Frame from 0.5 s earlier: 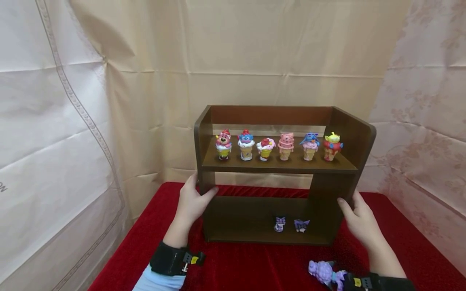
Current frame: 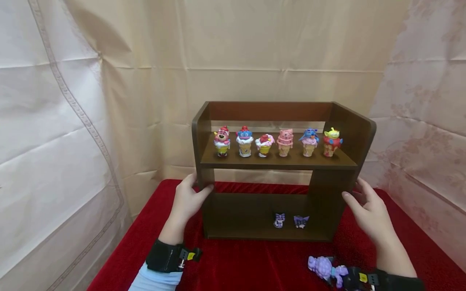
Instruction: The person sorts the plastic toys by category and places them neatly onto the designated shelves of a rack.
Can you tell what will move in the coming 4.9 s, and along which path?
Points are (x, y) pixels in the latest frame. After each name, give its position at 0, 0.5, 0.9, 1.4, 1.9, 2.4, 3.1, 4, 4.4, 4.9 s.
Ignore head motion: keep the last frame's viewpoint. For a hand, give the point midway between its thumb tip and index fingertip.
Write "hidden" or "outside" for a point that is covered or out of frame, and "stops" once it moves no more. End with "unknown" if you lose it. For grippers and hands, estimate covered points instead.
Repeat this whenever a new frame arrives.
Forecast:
right hand: (349, 183) (355, 184) (356, 193) (348, 216) (337, 236) (327, 262) (326, 275) (325, 274) (326, 276) (322, 273)

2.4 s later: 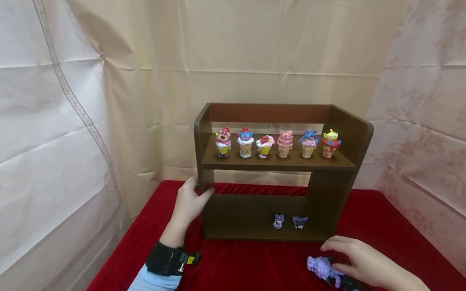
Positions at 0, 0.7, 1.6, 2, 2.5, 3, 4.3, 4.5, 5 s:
purple bunny figurine: (320, 267) (320, 267) (320, 265) (320, 265) (317, 262) (314, 256) (309, 246) stops
right hand: (326, 261) (325, 274) (323, 274) (325, 275) (321, 273) (312, 258) (307, 250) stops

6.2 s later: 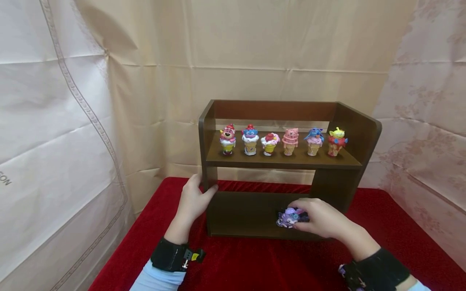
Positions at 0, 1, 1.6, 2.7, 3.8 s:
purple bunny figurine: (291, 217) (270, 206) (266, 208) (262, 213) (260, 214)
right hand: (291, 218) (271, 205) (266, 208) (264, 214) (262, 211)

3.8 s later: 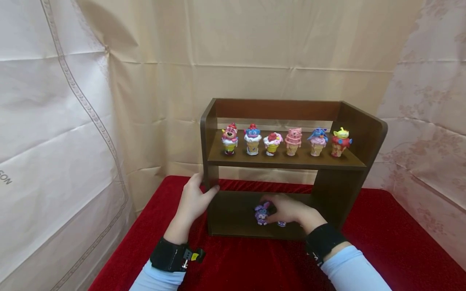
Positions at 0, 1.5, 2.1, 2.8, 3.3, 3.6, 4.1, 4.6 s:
right hand: (264, 212) (297, 216) (311, 236) (331, 257) (344, 270) (347, 275) (351, 281) (349, 281)

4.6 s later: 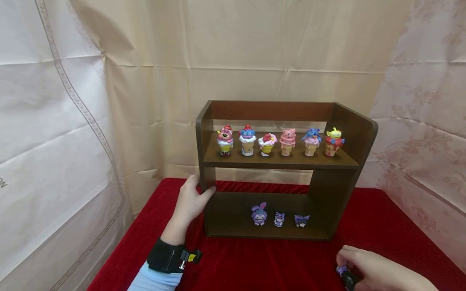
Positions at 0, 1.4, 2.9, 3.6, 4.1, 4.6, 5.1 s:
black-hooded figurine with purple dress: (347, 276) (346, 276) (341, 258) (335, 252) (321, 236) (299, 218) (283, 209)
right hand: (344, 279) (340, 282) (336, 258) (329, 252) (317, 237) (297, 219) (282, 207)

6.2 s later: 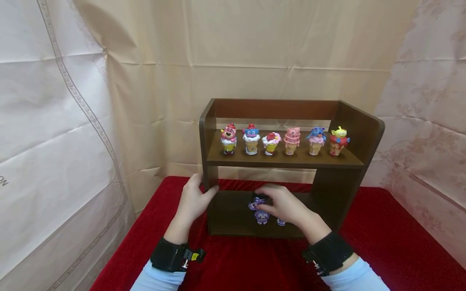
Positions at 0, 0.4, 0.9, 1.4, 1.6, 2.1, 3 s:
black-hooded figurine with purple dress: (258, 201) (247, 203) (236, 209) (233, 213) stops
right hand: (256, 200) (244, 201) (234, 207) (231, 211) (231, 212) (230, 214) (232, 210)

